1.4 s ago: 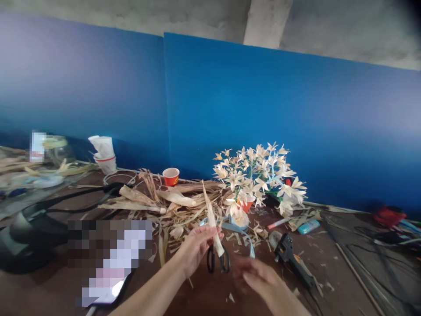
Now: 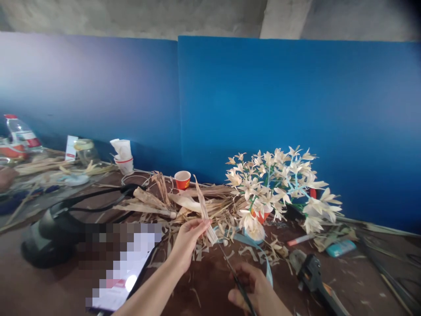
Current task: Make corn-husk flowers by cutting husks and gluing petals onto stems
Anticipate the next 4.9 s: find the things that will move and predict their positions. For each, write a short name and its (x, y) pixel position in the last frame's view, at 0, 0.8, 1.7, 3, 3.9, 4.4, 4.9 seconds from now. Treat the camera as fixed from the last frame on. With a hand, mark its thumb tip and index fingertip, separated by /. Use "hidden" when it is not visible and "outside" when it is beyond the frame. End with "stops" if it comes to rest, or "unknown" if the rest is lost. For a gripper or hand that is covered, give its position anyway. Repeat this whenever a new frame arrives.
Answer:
pale tapered corn husk strip: (205, 215) (215, 224) (212, 223) (209, 219) (212, 222) (215, 225) (215, 225)
left hand: (212, 222)/(211, 226) (219, 232)/(217, 239) (218, 231)/(217, 237) (215, 226)/(215, 231) (217, 230)/(214, 236) (221, 235)/(219, 242) (220, 235)/(218, 241)
right hand: (226, 297)/(231, 284) (224, 299)/(227, 287) (225, 293)/(228, 285) (232, 288)/(234, 282) (234, 291)/(235, 287) stops

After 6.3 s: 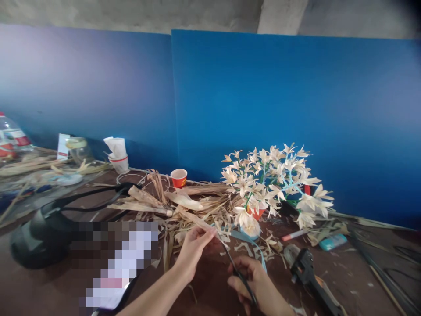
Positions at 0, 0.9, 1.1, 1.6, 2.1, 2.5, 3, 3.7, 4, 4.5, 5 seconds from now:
black-handled scissors: (236, 269) (239, 275) (244, 272) (248, 259) (239, 258) (233, 276) (218, 253) (228, 253) (228, 254) (231, 247) (219, 262)
pale tapered corn husk strip: (199, 222) (202, 223) (193, 211) (196, 205) (199, 198) (192, 214) (197, 228) (210, 232) (216, 226) (216, 226) (201, 219)
left hand: (216, 228)/(215, 236) (219, 232)/(217, 238) (210, 223)/(207, 220) (190, 216)/(191, 202) (200, 215)/(199, 215) (206, 220)/(201, 223) (209, 228)/(206, 230) (222, 256)/(224, 252) (222, 247)/(216, 247) (221, 239)/(218, 244) (207, 218)/(205, 225)
right hand: (226, 278)/(229, 274) (225, 277)/(229, 273) (234, 278)/(237, 273) (250, 267)/(243, 256) (238, 271)/(235, 259) (226, 290)/(227, 282) (204, 256)/(210, 254) (216, 249)/(219, 246) (214, 253)/(220, 254) (222, 246)/(224, 255) (210, 266)/(212, 268)

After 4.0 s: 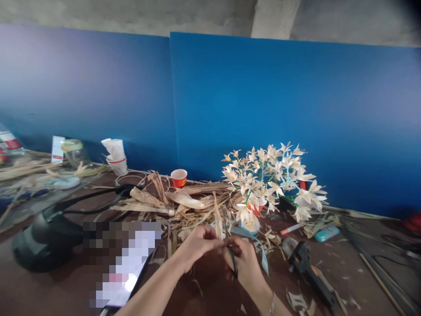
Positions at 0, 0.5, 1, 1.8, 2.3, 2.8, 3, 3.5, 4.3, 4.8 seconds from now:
black-handled scissors: (231, 249) (233, 243) (223, 257) (225, 256) (225, 256) (227, 256) (227, 256) (228, 260) stops
pale tapered corn husk strip: (218, 223) (218, 223) (204, 217) (205, 216) (205, 217) (206, 216) (206, 216) (206, 214) stops
left hand: (226, 243)/(219, 243) (224, 235)/(221, 240) (210, 216)/(208, 223) (212, 218)/(212, 226) (211, 216)/(214, 222) (210, 216)/(214, 226) (210, 217)/(214, 229) (210, 216)/(211, 233) (206, 212)/(209, 224) (208, 214)/(210, 226)
right hand: (218, 248)/(222, 250) (225, 241)/(227, 250) (215, 260)/(216, 263) (213, 259)/(217, 262) (214, 260)/(220, 265) (217, 265)/(223, 267) (219, 266)/(224, 269) (221, 272)/(224, 271) stops

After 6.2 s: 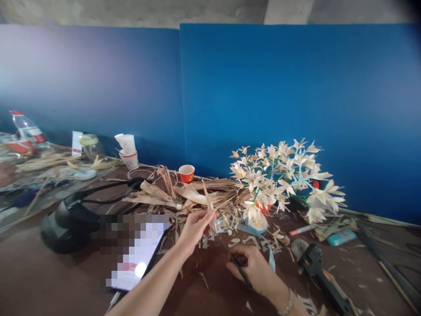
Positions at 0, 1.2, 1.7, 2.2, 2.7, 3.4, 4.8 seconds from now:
pale tapered corn husk strip: (210, 207) (209, 210) (210, 212) (212, 214) (210, 213) (208, 207) (217, 213)
left hand: (215, 211)/(218, 219) (215, 212)/(219, 212) (215, 212)/(219, 213) (214, 213)/(218, 211) (213, 212)/(216, 211) (215, 210)/(217, 214) (222, 219)/(224, 230)
right hand: (228, 266)/(230, 268) (227, 259)/(229, 261) (227, 259)/(229, 260) (223, 258)/(228, 259) (224, 258)/(228, 259) (230, 262)/(233, 263) (233, 265)/(236, 266)

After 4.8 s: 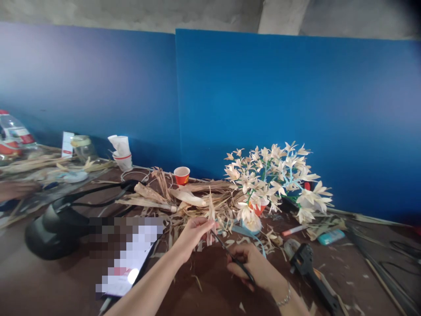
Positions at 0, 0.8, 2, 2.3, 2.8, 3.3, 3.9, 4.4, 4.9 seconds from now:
black-handled scissors: (231, 256) (233, 251) (223, 246) (224, 244) (233, 242) (234, 241) (224, 251) stops
pale tapered corn husk strip: (212, 214) (203, 215) (205, 225) (206, 226) (217, 226) (220, 227) (208, 218) stops
left hand: (216, 220)/(218, 231) (204, 211)/(206, 210) (216, 220)/(214, 223) (216, 221)/(214, 224) (226, 238)/(224, 239) (225, 231)/(224, 238) (215, 216)/(213, 223) stops
right hand: (227, 267)/(230, 268) (225, 261)/(228, 261) (211, 246)/(216, 250) (213, 245)/(217, 252) (221, 244)/(223, 244) (224, 242)/(225, 249) (213, 257)/(217, 258) stops

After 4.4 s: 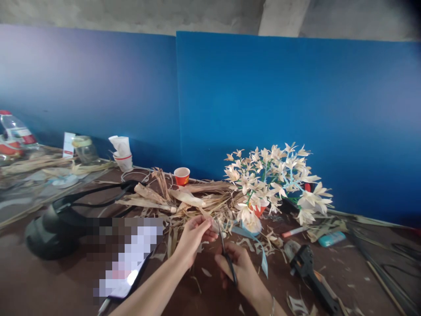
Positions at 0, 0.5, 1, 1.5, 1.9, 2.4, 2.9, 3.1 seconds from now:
black-handled scissors: (225, 254) (226, 253) (226, 254) (229, 256) (229, 258) (229, 258) (228, 262) (227, 262)
right hand: (213, 258)/(218, 259) (213, 256)/(220, 259) (214, 258)/(221, 262) (218, 261)/(225, 265) (219, 264)/(225, 267) (220, 266)/(225, 268) (221, 269)/(224, 270) (223, 268)/(224, 270)

